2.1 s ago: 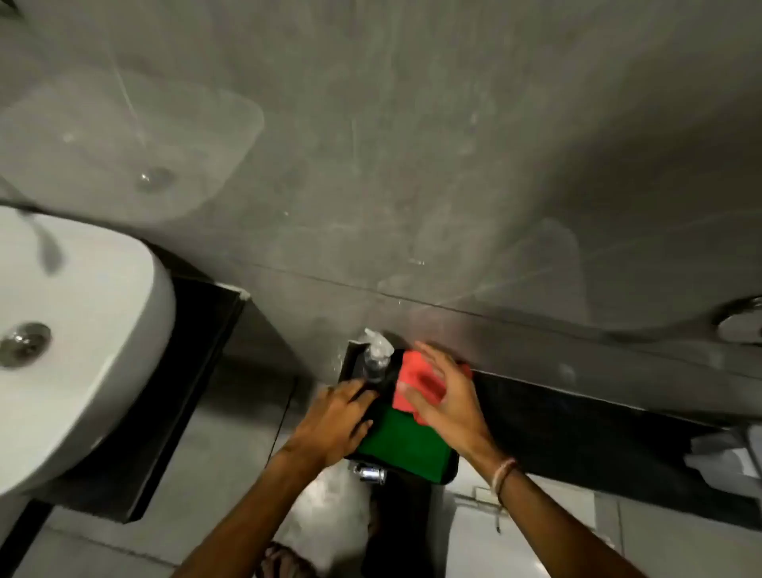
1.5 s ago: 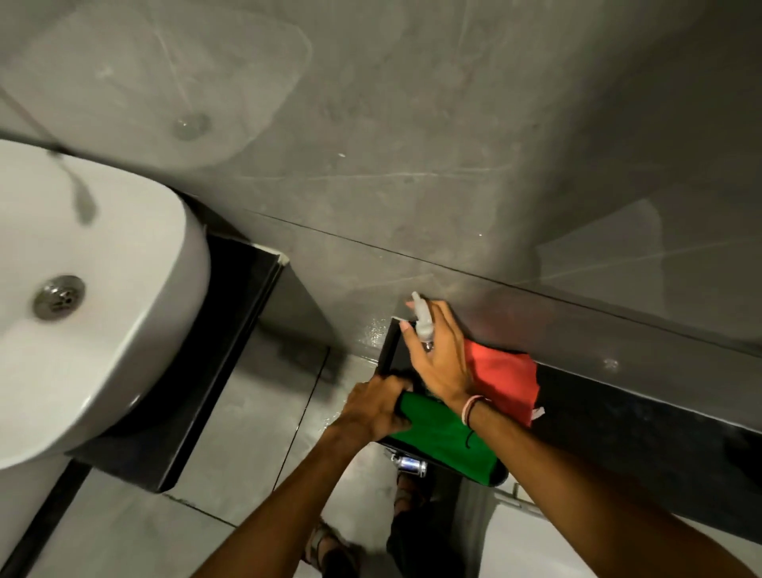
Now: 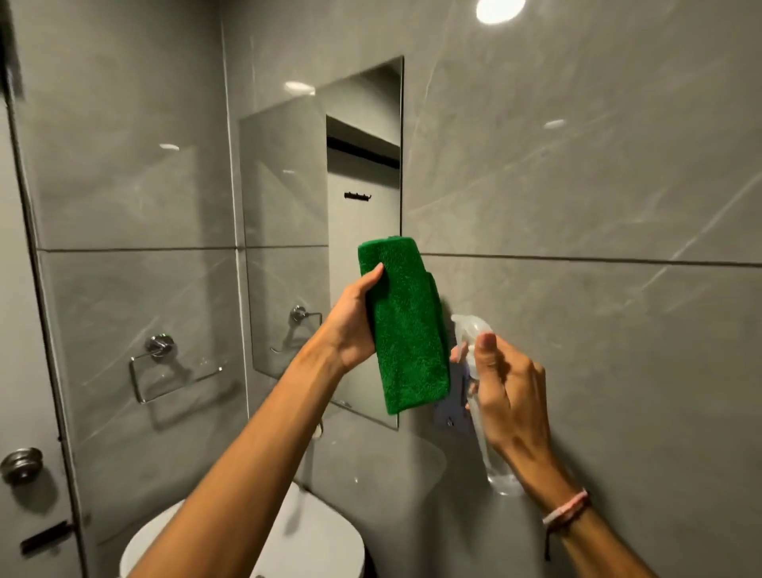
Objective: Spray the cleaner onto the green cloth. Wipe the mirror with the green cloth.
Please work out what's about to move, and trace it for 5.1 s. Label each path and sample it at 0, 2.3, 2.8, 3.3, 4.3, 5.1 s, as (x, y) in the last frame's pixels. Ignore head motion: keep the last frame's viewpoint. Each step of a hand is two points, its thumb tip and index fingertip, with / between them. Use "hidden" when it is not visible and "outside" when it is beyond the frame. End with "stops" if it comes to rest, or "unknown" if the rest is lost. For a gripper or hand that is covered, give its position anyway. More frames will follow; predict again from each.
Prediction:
green cloth: (406, 324) (405, 528) (336, 318) (347, 122) (259, 352) (363, 96)
clear spray bottle: (486, 405) outside hidden hidden hidden hidden
left hand: (386, 270)/(414, 279) (403, 480)/(422, 481) unknown
right hand: (499, 333)/(456, 362) outside (337, 276)/(360, 281) (425, 180)/(430, 152) (399, 157)/(403, 106) (432, 151)/(444, 98)

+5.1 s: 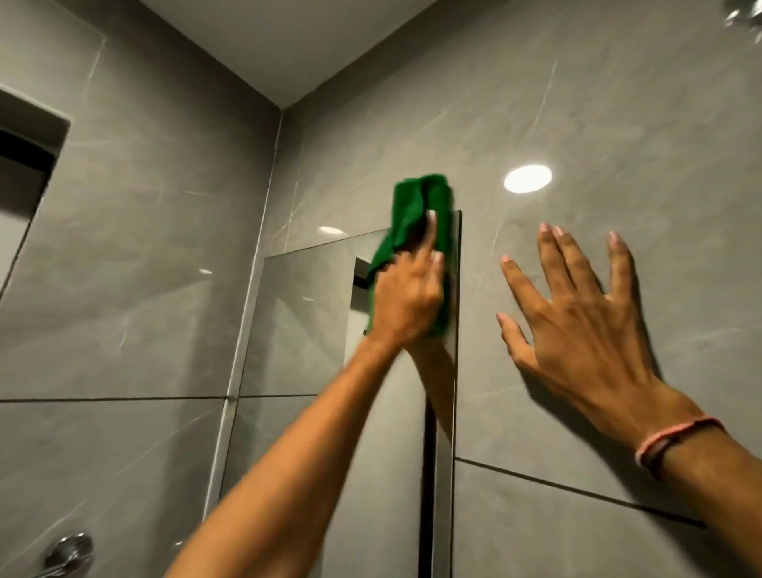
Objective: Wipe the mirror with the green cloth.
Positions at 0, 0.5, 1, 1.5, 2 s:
green cloth: (414, 244) outside (420, 323) (540, 210) outside
left hand: (432, 254)/(427, 225) outside/(295, 565) (467, 333)/(445, 284) (526, 260)/(496, 172) outside/(746, 445)
right hand: (505, 316)/(516, 252) (488, 325)/(521, 297) (507, 304)/(513, 253) (548, 186)/(564, 192) outside

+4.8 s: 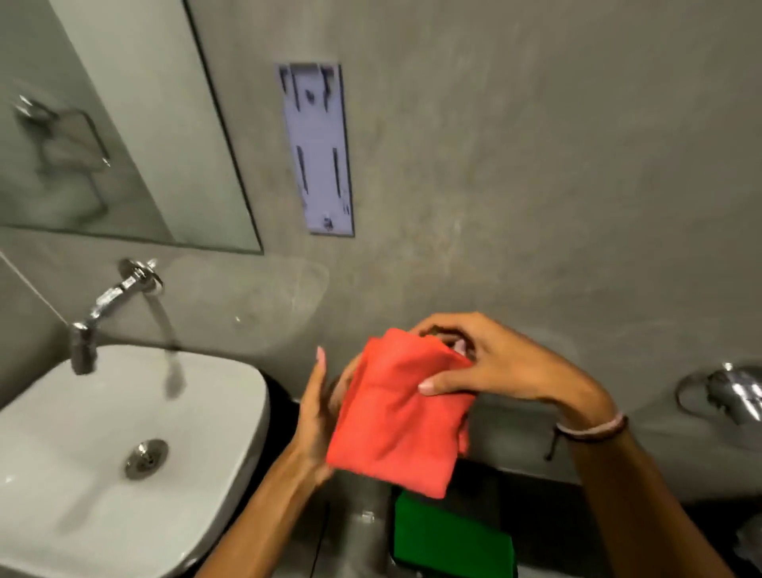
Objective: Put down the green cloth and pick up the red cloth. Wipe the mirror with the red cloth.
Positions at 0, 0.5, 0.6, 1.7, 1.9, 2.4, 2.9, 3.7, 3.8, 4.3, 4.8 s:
red cloth: (401, 411) outside outside outside outside (86, 189) outside (136, 201) (187, 180) outside outside
left hand: (365, 357)/(420, 375) (84, 168)/(36, 185) unknown
right hand: (417, 388)/(411, 353) outside outside outside outside outside outside outside outside unknown

